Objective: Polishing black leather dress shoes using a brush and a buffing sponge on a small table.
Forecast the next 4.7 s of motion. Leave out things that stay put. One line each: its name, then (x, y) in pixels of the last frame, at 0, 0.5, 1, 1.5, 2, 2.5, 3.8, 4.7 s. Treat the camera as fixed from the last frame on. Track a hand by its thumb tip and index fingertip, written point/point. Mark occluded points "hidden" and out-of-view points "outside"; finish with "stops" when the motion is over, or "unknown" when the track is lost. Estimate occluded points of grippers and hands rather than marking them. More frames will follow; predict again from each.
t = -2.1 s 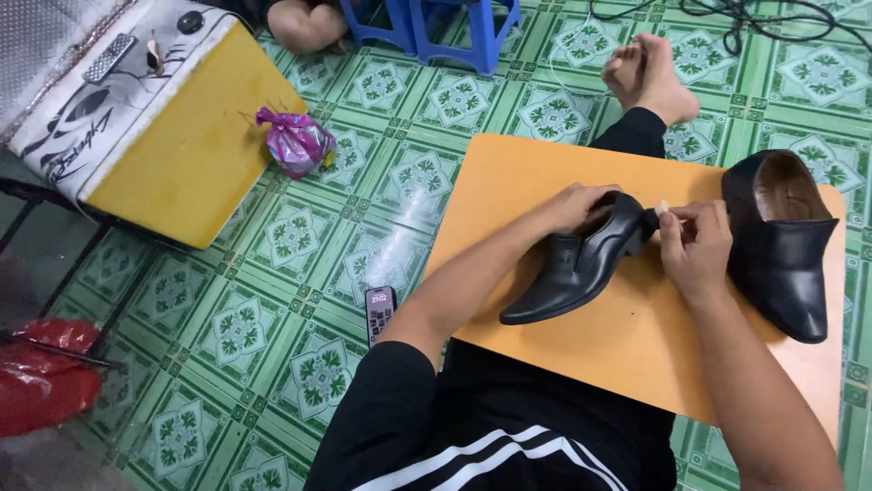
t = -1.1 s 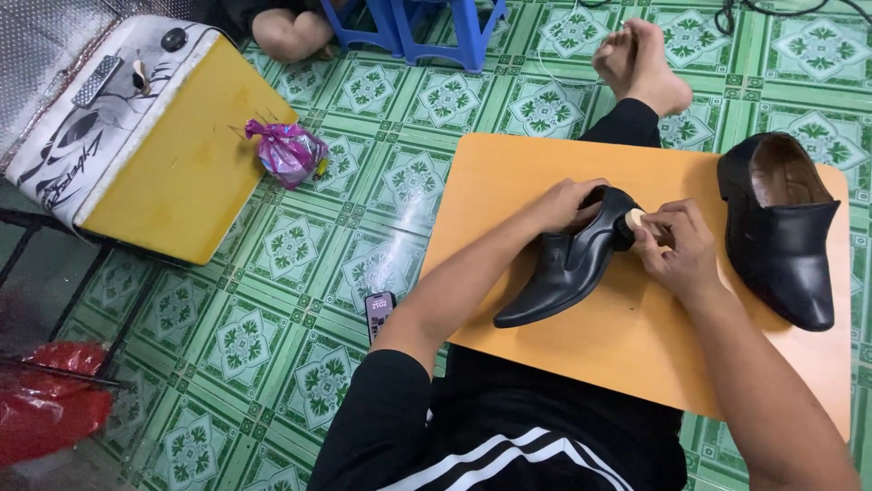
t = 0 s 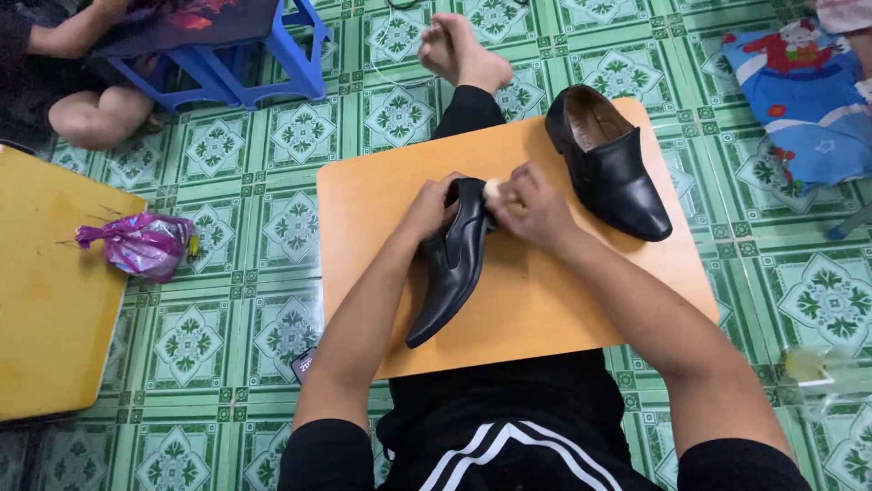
small wooden shoe brush: (495, 194) (489, 221) (494, 200) (495, 198) (498, 193) (498, 191) (494, 198) (469, 240)
right hand: (489, 207)/(503, 194) (483, 231)/(494, 214) (493, 209)/(498, 196) (493, 203)/(501, 191) (497, 195)/(504, 186) (495, 191)/(503, 185) (490, 205)/(500, 197) (483, 251)/(477, 237)

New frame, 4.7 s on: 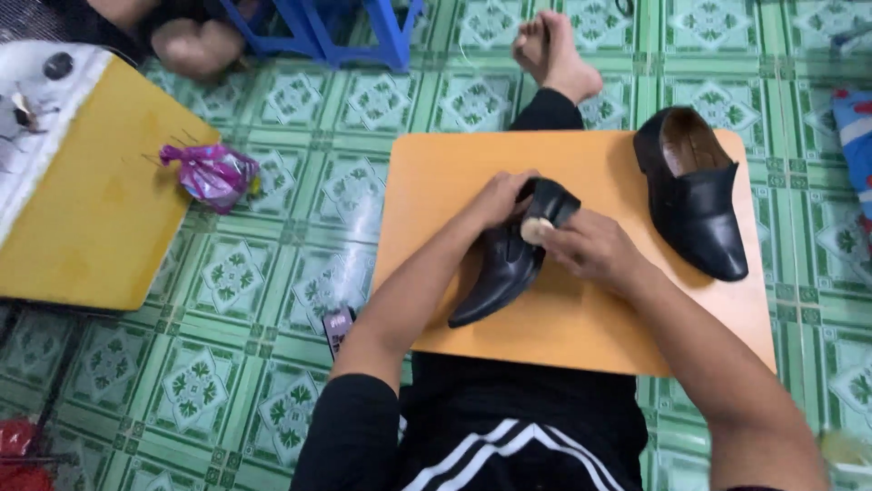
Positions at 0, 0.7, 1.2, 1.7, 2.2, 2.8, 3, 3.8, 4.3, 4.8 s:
small wooden shoe brush: (537, 230) (519, 262) (553, 216) (565, 202) (579, 194) (561, 222) (541, 258) (573, 199) (546, 220) (540, 233)
right hand: (549, 244)/(546, 229) (547, 276)/(518, 252) (564, 243)/(560, 230) (573, 246)/(561, 217) (583, 235)/(569, 201) (574, 260)/(561, 230) (562, 279)/(540, 255) (579, 232)/(569, 194) (558, 256)/(547, 233) (555, 264)/(544, 244)

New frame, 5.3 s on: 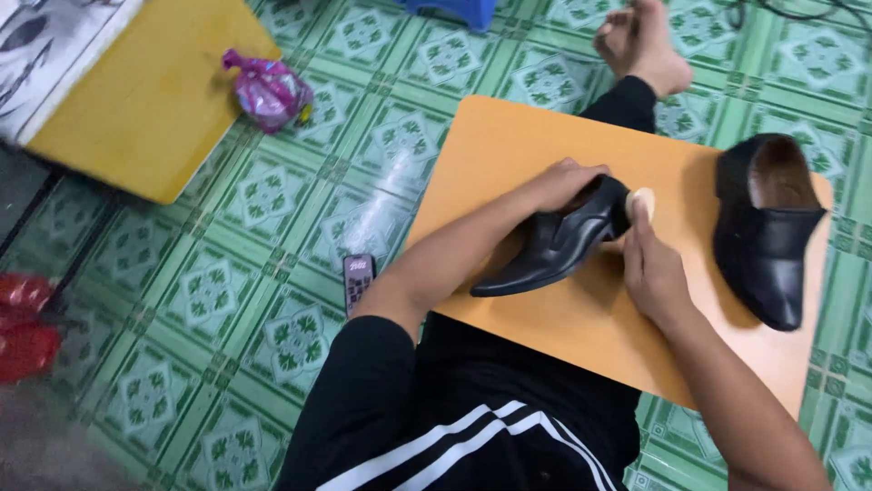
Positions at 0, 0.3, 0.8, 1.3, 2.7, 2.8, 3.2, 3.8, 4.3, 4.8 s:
black leather dress shoe: (553, 243) (555, 245) (561, 243) (560, 243) (560, 242) (562, 241) (561, 243) (583, 278) stops
small wooden shoe brush: (639, 206) (607, 227) (620, 227) (610, 229) (648, 200) (649, 197) (649, 196) (686, 199) (660, 195) (658, 189)
left hand: (591, 195)/(606, 179) (592, 196)/(606, 180) (593, 203)/(614, 187) (595, 199)/(612, 184) (598, 201)/(619, 183) (598, 200)/(619, 183) (597, 198)/(619, 182) (610, 160)/(618, 159) (617, 192)/(625, 187) (617, 191)/(625, 188)
right hand: (627, 248)/(629, 209) (613, 265)/(603, 237) (628, 267)/(619, 234) (618, 268)/(606, 239) (646, 241)/(647, 195) (648, 239)/(648, 195) (655, 232)/(661, 188) (689, 221)/(672, 221) (667, 222)/(666, 191) (664, 221)/(663, 189)

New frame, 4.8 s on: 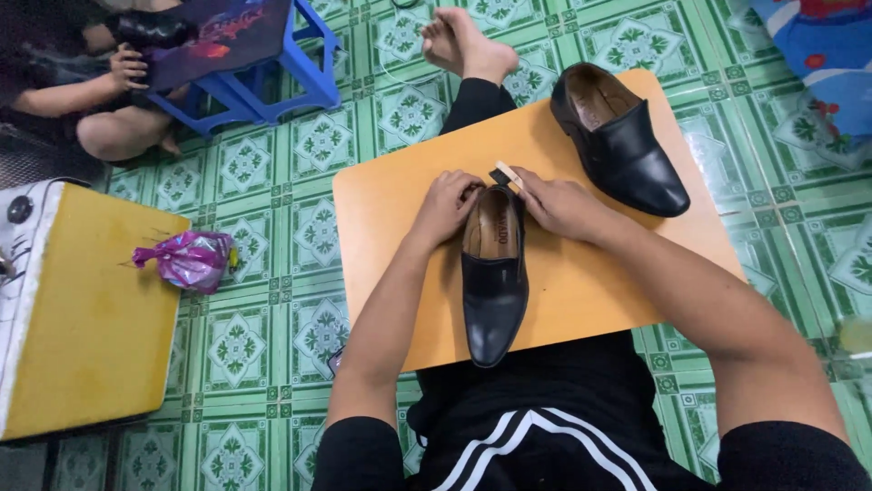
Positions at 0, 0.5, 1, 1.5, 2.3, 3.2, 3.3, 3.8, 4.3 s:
black leather dress shoe: (493, 277) (498, 280) (483, 273) (467, 263) stops
small wooden shoe brush: (505, 175) (511, 178) (508, 174) (494, 212) (502, 184) (504, 177) (496, 199) (502, 175) (492, 192)
right hand: (526, 197)/(511, 171) (532, 199)/(517, 171) (531, 200)/(514, 166) (521, 226)/(498, 200) (525, 209)/(510, 183) (521, 207)/(508, 176) (515, 230)/(500, 200) (521, 202)/(504, 176) (515, 218)/(493, 194)

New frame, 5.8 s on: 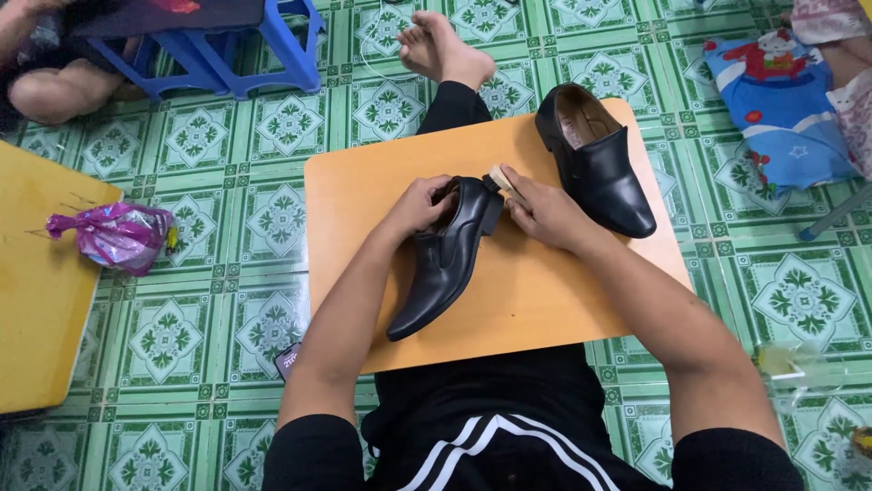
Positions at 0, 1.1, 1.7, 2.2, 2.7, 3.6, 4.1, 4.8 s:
small wooden shoe brush: (499, 180) (500, 180) (501, 179) (499, 178) (509, 181) (508, 187) (504, 184) (494, 207)
right hand: (512, 206)/(501, 167) (511, 204)/(502, 169) (510, 202)/(503, 170) (509, 203)/(502, 171) (518, 205)/(512, 170) (516, 212)/(511, 180) (512, 212)/(509, 177) (510, 226)/(496, 191)

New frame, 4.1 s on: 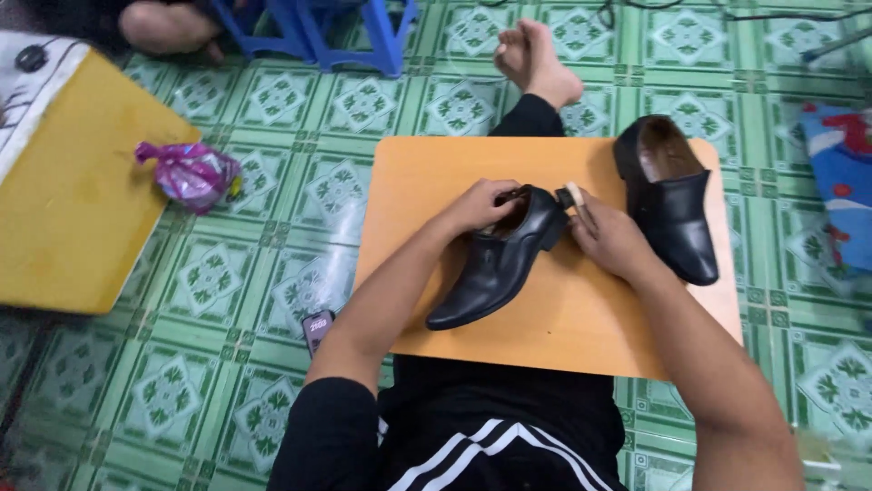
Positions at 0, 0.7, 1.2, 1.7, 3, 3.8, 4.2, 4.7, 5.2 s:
black leather dress shoe: (499, 262) (499, 255) (497, 259) (503, 241) (510, 249) (506, 241) (502, 251) (505, 245) (499, 252)
small wooden shoe brush: (571, 196) (555, 217) (545, 225) (551, 212) (545, 244) (526, 260) (523, 264) (513, 262) (507, 280)
left hand: (513, 205)/(523, 197) (522, 197)/(525, 193) (510, 206)/(514, 196) (505, 199)/(509, 185) (517, 202)/(519, 185) (515, 193)/(512, 181) (505, 198)/(508, 182) (498, 184)/(507, 169) (495, 188)/(506, 175)
right hand: (573, 225)/(577, 191) (567, 239)/(562, 201) (561, 243)/(552, 216) (563, 235)/(554, 205) (562, 258)/(555, 230) (542, 260)/(532, 245) (534, 268)/(523, 256) (518, 270)/(511, 256) (519, 274)/(517, 268)

